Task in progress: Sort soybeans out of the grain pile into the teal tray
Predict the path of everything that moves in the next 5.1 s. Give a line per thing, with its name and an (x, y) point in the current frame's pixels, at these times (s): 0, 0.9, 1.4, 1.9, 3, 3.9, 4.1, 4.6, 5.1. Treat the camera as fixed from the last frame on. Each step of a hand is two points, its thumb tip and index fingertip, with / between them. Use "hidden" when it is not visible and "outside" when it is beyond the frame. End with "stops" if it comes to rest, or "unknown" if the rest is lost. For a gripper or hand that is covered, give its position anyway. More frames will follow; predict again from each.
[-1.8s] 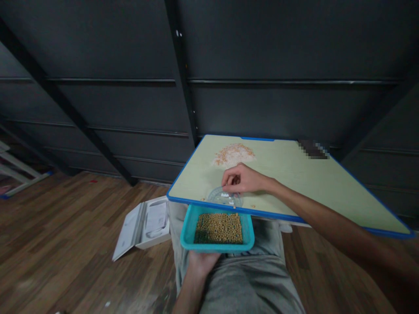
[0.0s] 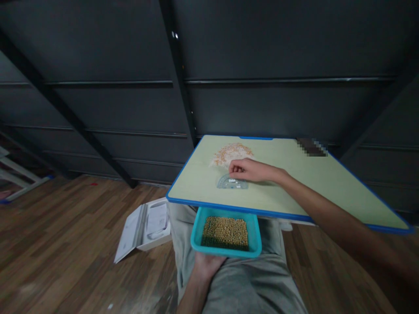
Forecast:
teal plastic tray: (227, 232) (223, 229) (223, 228) (223, 228) (229, 231) (228, 232) (220, 228) (208, 227) (199, 224)
clear plastic protractor: (232, 181) (232, 158) (234, 155) (249, 139) (248, 143) (222, 142) (218, 144) (209, 156) (201, 160)
left hand: (211, 226)/(219, 218) (209, 224)/(213, 217) (209, 224)/(214, 217) (209, 224)/(214, 217) (212, 230)/(216, 222) (211, 228)/(216, 221) (205, 229)/(207, 223) (188, 227)/(195, 218) (182, 227)/(186, 219)
right hand: (230, 177)/(231, 177) (234, 155)/(235, 156) (237, 152)/(237, 153) (255, 138)/(254, 138) (256, 140)/(253, 138) (226, 140)/(223, 140) (220, 142)/(218, 142) (213, 152)/(211, 154) (205, 157)/(202, 158)

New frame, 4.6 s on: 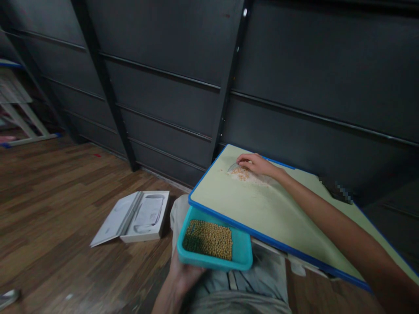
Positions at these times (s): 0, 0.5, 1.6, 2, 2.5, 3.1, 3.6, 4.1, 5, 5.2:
teal plastic tray: (214, 241) (206, 235) (208, 235) (205, 236) (201, 234) (198, 232) (205, 235) (208, 235) (202, 239) (200, 240)
clear plastic protractor: (234, 167) (230, 169) (237, 151) (232, 150) (228, 161) (217, 172) (213, 187) (214, 198) (231, 149) (232, 151)
left hand: (194, 234)/(202, 227) (187, 233)/(195, 225) (190, 230)/(200, 224) (187, 234)/(193, 229) (183, 229)/(192, 224) (180, 229)/(188, 223) (185, 231)/(196, 224) (189, 231)/(200, 223) unknown
right hand: (240, 164)/(236, 165) (235, 167)/(231, 168) (240, 151)/(236, 150) (234, 150)/(231, 150) (233, 156)/(228, 156) (223, 170)/(218, 171) (220, 186)/(215, 187) (224, 196)/(217, 195) (233, 149)/(230, 149) (239, 149)/(233, 150)

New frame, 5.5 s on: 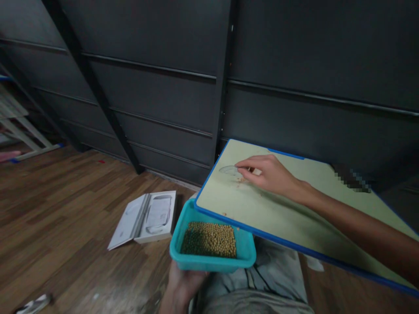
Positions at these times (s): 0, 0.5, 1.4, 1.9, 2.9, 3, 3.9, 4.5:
teal plastic tray: (212, 239) (220, 241) (237, 244) (235, 244) (229, 241) stops
clear plastic protractor: (230, 171) (235, 214) (260, 189) (245, 177) (246, 186) (245, 187) (242, 214) (223, 189)
right hand: (240, 170)/(232, 171) (247, 213)/(237, 210) (268, 189)/(261, 187) (251, 177)/(244, 175) (253, 186)/(245, 183) (252, 187)/(244, 184) (250, 215)/(243, 213) (229, 195)/(228, 196)

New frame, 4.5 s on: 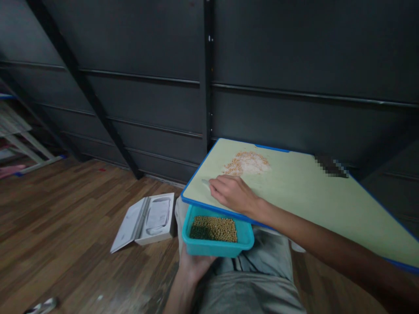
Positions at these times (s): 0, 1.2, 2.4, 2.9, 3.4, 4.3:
clear plastic protractor: (208, 182) (242, 165) (237, 166) (233, 169) (230, 174) (224, 185)
right hand: (212, 188)/(213, 189) (248, 168)/(246, 170) (243, 165)/(238, 163) (238, 168)/(232, 166) (235, 173)/(229, 170) (230, 184)/(225, 182)

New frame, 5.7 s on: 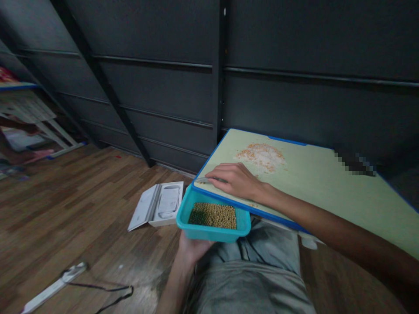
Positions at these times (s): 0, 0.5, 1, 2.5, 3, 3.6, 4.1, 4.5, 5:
teal plastic tray: (213, 215) (230, 221) (239, 226) hidden (242, 228) (234, 226) stops
clear plastic protractor: (204, 181) (250, 188) (255, 173) (250, 198) (248, 183) (265, 156) (264, 157) (260, 159) (257, 162)
left hand: (198, 213)/(210, 203) (215, 218)/(225, 205) (222, 219)/(233, 209) unknown
right hand: (208, 182)/(203, 181) (260, 191)/(252, 189) (265, 176)/(258, 173) (259, 202)/(253, 199) (257, 186)/(252, 184) (270, 153)/(265, 152) (269, 155)/(263, 154) (265, 158)/(260, 157) (262, 160)/(257, 159)

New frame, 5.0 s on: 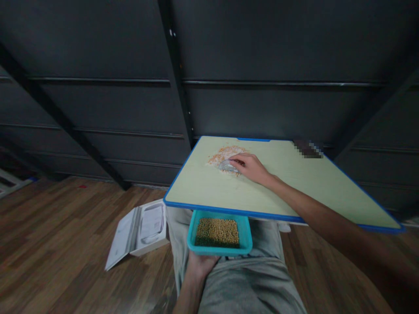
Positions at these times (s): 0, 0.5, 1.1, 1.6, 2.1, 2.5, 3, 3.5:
clear plastic protractor: (227, 165) (226, 168) (223, 172) (221, 176) (220, 179) (218, 181) (217, 185) (215, 188)
right hand: (231, 163)/(227, 162) (228, 165)/(224, 164) (226, 169)/(221, 167) (225, 171)/(220, 170) (223, 174)/(218, 173) (222, 176)/(217, 175) (220, 180)/(215, 178) (219, 184)/(215, 183)

